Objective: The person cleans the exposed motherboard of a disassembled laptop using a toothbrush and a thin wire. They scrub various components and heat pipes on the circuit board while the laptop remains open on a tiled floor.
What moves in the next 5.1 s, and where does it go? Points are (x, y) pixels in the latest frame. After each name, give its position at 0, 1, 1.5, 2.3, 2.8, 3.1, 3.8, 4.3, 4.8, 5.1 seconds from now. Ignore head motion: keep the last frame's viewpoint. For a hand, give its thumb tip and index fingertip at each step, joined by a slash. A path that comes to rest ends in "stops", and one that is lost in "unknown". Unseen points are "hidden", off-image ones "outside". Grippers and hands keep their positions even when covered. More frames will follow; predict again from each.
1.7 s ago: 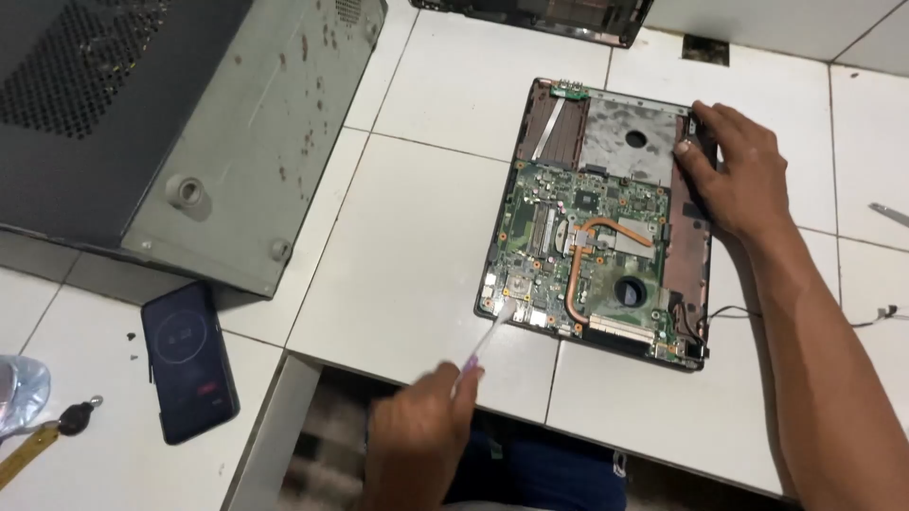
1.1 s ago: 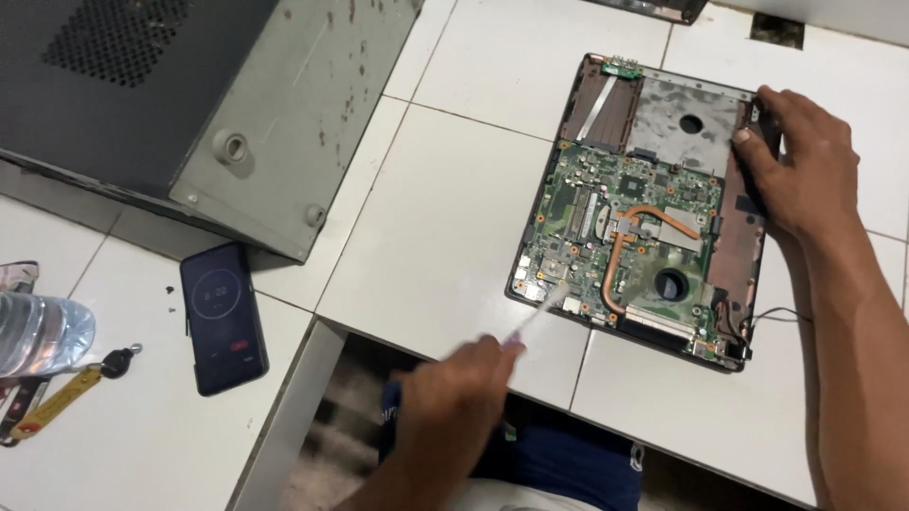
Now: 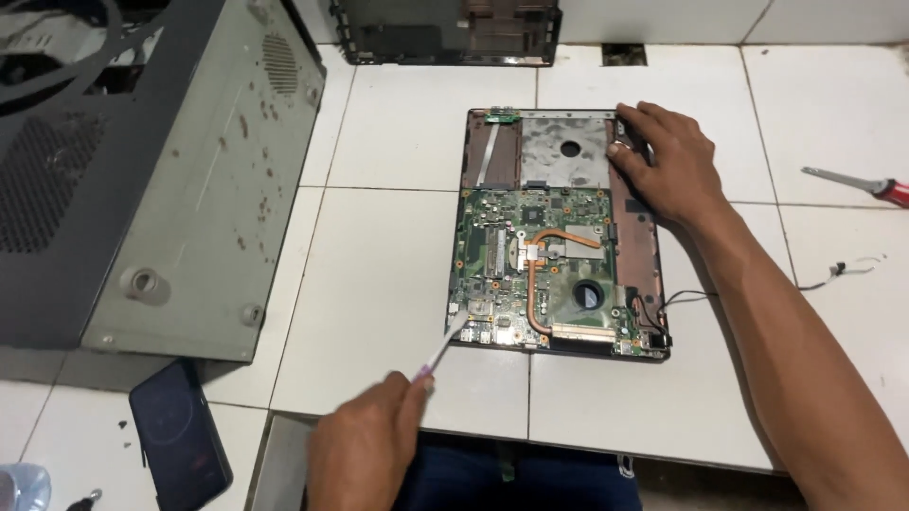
purple and white toothbrush: (433, 361) (538, 377) (520, 383) (582, 341) (594, 372) (604, 348) (572, 355) (537, 331) (543, 347) (515, 316)
laptop base with exposed motherboard: (558, 230) (596, 282) (550, 256) (538, 235) stops
left hand: (428, 387)/(406, 414) (537, 396)/(516, 401) (519, 401)/(499, 409) (576, 360)/(559, 377) (597, 394)/(570, 418) (607, 374)/(582, 389) (563, 365)/(541, 379) (531, 349)/(512, 358) (540, 365)/(515, 383) (512, 341)/(482, 365)
right hand: (614, 147)/(622, 107) (689, 228)/(692, 214) (637, 223)/(652, 167) (663, 167)/(697, 189) (668, 174)/(685, 170) (669, 175)/(682, 170) stops

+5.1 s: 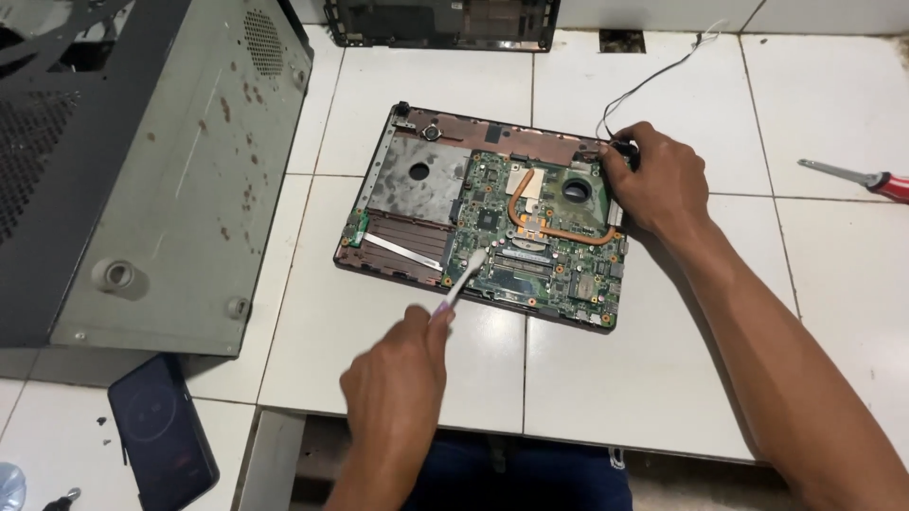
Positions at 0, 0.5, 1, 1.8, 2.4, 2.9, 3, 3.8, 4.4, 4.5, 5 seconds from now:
purple and white toothbrush: (453, 294) (468, 275) (452, 304) (423, 310) (429, 313) (474, 312) (515, 330) (537, 319) (551, 298) (576, 318) (556, 308)
left hand: (448, 318)/(425, 343) (466, 302)/(442, 317) (448, 335)/(427, 348) (424, 338)/(400, 359) (415, 323)/(402, 321) (473, 319)/(449, 343) (507, 339)/(481, 358) (525, 335)/(496, 353) (546, 315)/(520, 330) (569, 334)/(543, 341) (548, 318)/(522, 331)

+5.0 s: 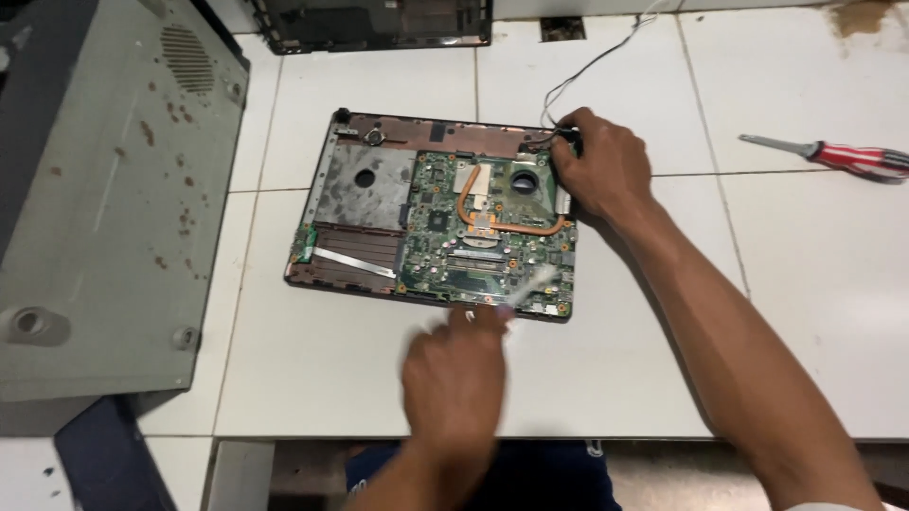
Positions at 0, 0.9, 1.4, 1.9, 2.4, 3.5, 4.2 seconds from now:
purple and white toothbrush: (511, 302) (474, 246) (514, 242) (516, 260) (423, 262) (387, 289) (392, 275)
left hand: (503, 312)/(480, 329) (459, 253)/(433, 269) (498, 254)/(474, 260) (504, 279)/(485, 296) (406, 275)/(387, 291) (393, 311)/(375, 338) (393, 292)/(378, 322)

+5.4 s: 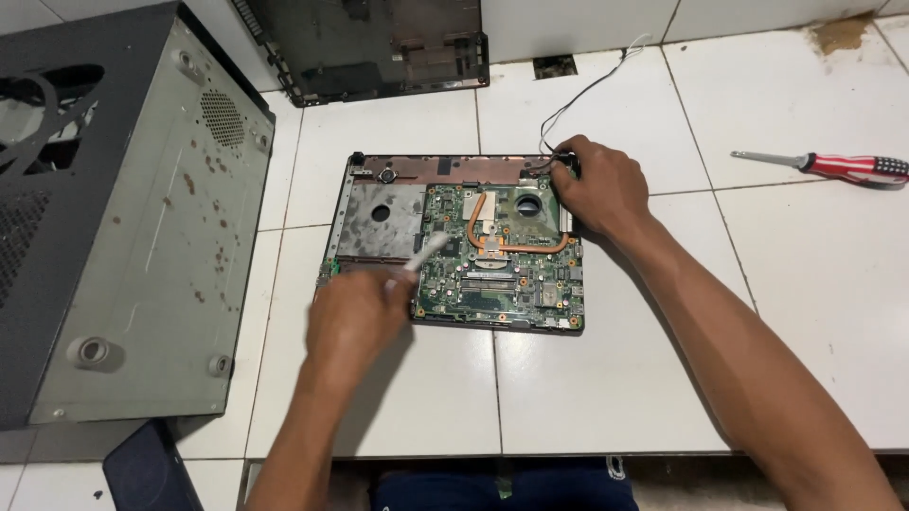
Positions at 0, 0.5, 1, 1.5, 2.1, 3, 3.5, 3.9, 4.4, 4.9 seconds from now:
purple and white toothbrush: (412, 264) (402, 241) (393, 223) (426, 228) (430, 225) (434, 241) (444, 280) (427, 310) (424, 339) (405, 315)
left hand: (402, 289)/(396, 301) (391, 255)/(385, 278) (397, 237)/(386, 262) (420, 235)/(413, 262) (419, 242)/(409, 273) (422, 250)/(407, 282) (443, 297)/(420, 328) (417, 330)/(397, 350) (417, 363)/(397, 382) (402, 333)/(391, 360)

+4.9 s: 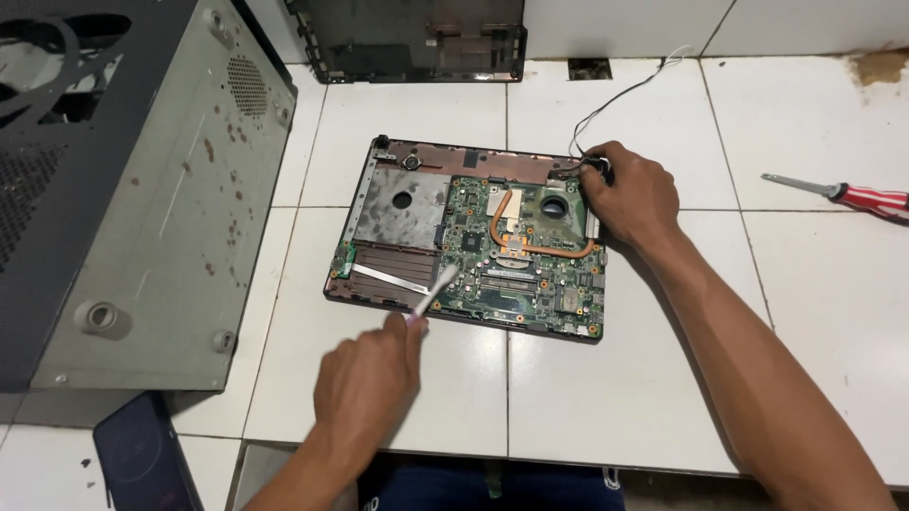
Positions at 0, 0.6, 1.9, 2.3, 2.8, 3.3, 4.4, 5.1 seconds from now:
purple and white toothbrush: (422, 305) (418, 350) (403, 302) (417, 307) (505, 323) (542, 323) (463, 287) (439, 304)
left hand: (418, 324)/(402, 350) (416, 371)/(402, 396) (390, 307)/(391, 299) (405, 312)/(403, 304) (490, 332)/(473, 317) (522, 328)/(501, 331) (450, 305)/(428, 317) (431, 326)/(414, 342)

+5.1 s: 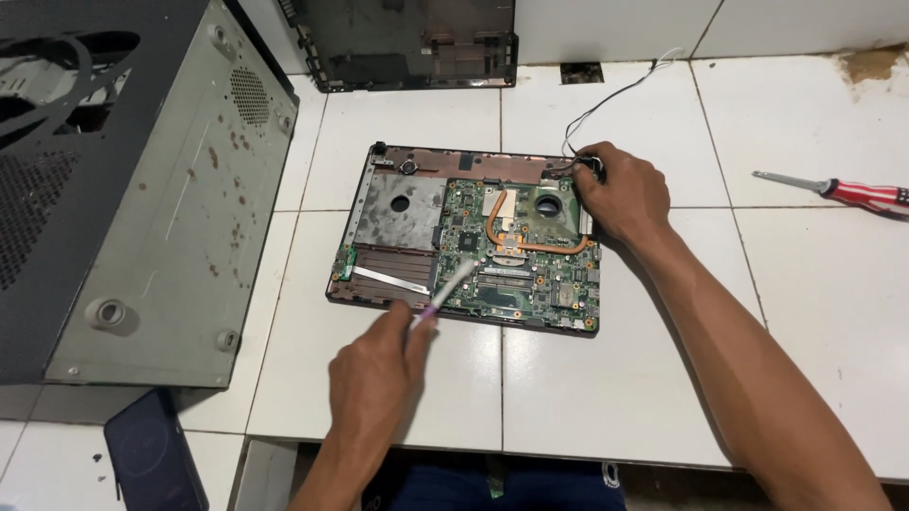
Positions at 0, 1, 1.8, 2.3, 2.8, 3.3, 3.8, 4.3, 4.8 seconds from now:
purple and white toothbrush: (436, 302) (447, 310) (420, 313) (437, 335) (406, 331) (375, 343) (338, 336) (318, 297) (340, 290)
left hand: (428, 324)/(412, 339) (449, 333)/(435, 351) (416, 342)/(405, 357) (436, 368)/(416, 379) (397, 360)/(383, 372) (368, 371)/(354, 387) (336, 362)/(322, 382) (309, 318)/(304, 345) (339, 311)/(332, 336)

